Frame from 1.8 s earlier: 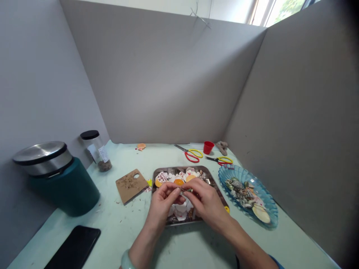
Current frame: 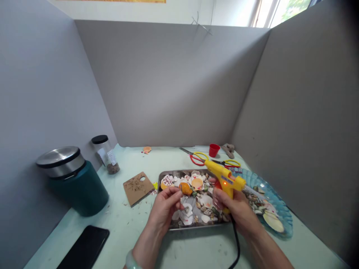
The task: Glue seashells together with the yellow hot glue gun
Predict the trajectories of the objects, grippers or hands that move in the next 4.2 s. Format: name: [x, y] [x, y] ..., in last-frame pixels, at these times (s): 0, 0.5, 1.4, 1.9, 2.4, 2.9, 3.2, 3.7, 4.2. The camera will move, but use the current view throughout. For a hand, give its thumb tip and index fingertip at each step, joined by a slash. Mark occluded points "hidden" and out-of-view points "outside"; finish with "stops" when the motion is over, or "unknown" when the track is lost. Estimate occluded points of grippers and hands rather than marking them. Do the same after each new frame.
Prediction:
yellow hot glue gun: [225, 178] [211, 194] stops
right hand: [216, 189]/[210, 183] [210, 205]/[199, 207] [208, 207]/[198, 208] stops

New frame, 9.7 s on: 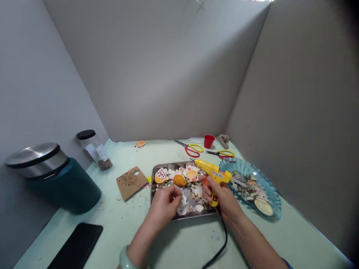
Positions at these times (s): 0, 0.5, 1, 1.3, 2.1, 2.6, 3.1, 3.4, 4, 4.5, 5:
yellow hot glue gun: [213, 174] [214, 175] [213, 175] [207, 178] [202, 180] [199, 180] [201, 182] [202, 184] [199, 185] stops
small seashell piece: [181, 197] [181, 194] [181, 192] [181, 190] [181, 191] [184, 190] [183, 191] stops
left hand: [181, 196]/[181, 199] [178, 199]/[181, 200] [176, 198]/[179, 199] [182, 190]/[179, 191] [184, 189]/[177, 193] [186, 191]/[180, 193] [185, 190]/[179, 194] [185, 191]/[178, 195] [183, 193]/[179, 196] [181, 194]/[181, 198] [181, 194]/[182, 198]
right hand: [207, 177]/[200, 180] [207, 178]/[201, 182] [206, 178]/[201, 183] [196, 185]/[195, 183] [188, 188]/[188, 185] [186, 190]/[186, 188] unknown

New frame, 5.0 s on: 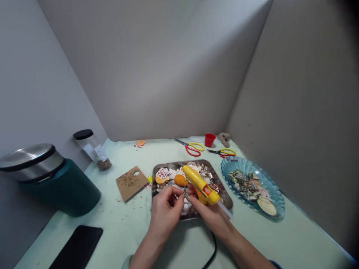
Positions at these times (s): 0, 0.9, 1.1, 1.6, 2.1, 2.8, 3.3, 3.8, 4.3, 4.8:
yellow hot glue gun: [201, 186] [203, 184] [202, 184] [201, 185] [201, 184] [200, 184] [203, 181] [207, 179] [203, 180] [300, 145]
small seashell piece: [185, 194] [181, 191] [183, 192] [186, 194] [186, 194] [186, 193] [182, 190] [180, 189] [185, 193] [178, 190]
left hand: [182, 195]/[184, 199] [182, 190]/[179, 194] [185, 191]/[180, 195] [185, 195]/[182, 199] [184, 195]/[183, 200] [184, 195]/[183, 199] [184, 190]/[179, 193] [180, 188]/[177, 190] [189, 194]/[184, 198] [181, 187]/[177, 191]
right hand: [190, 195]/[188, 190] [190, 193]/[189, 190] [190, 192]/[189, 189] [190, 193]/[189, 193] [189, 193]/[189, 194] [189, 193]/[188, 193] [191, 188]/[190, 184] [193, 187]/[194, 181] [190, 191]/[190, 184] [261, 160]/[254, 158]

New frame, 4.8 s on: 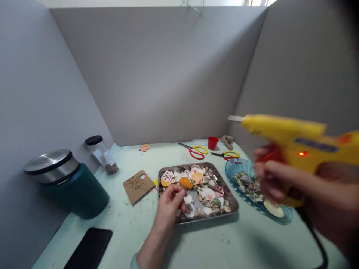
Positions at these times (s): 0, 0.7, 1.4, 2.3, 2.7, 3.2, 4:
yellow hot glue gun: [297, 145] [206, 179] [206, 186] stops
small seashell piece: [185, 191] [178, 186] [176, 188] stops
left hand: [187, 188]/[183, 192] [180, 186]/[178, 189] [177, 187]/[176, 186] [177, 188]/[176, 189] [178, 188]/[175, 190] [176, 188]/[174, 188] [175, 188]/[173, 186]
right hand: [262, 160]/[256, 158] [197, 189]/[194, 191] [199, 197]/[198, 200] [200, 195]/[198, 198] [199, 197]/[198, 200] [199, 201]/[200, 204] [200, 201]/[199, 203]

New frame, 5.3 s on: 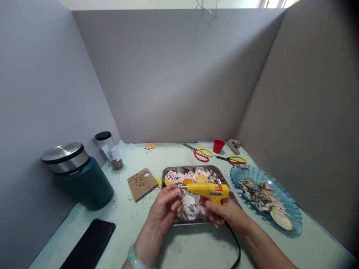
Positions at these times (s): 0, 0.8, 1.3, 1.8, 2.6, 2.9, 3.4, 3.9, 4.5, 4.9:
yellow hot glue gun: [211, 191] [210, 193] [211, 193] [215, 180] [191, 188] [212, 179] [208, 179] [207, 180] stops
small seashell piece: [180, 191] [179, 189] [179, 189] [180, 190] [172, 188] [185, 193] [192, 195] stops
left hand: [181, 190]/[177, 190] [179, 189]/[177, 188] [179, 188]/[177, 188] [181, 189]/[178, 188] [174, 186]/[173, 184] [187, 191]/[183, 194] [193, 193]/[187, 197] [194, 197]/[193, 200] [192, 198]/[193, 202] [191, 198]/[191, 204]
right hand: [203, 202]/[202, 205] [202, 204]/[202, 208] [202, 204]/[202, 208] [205, 190]/[205, 185] [192, 203]/[187, 194] [200, 196]/[199, 187] [196, 196]/[195, 190] [194, 197]/[195, 188] [194, 198]/[195, 190] [194, 200]/[195, 191]

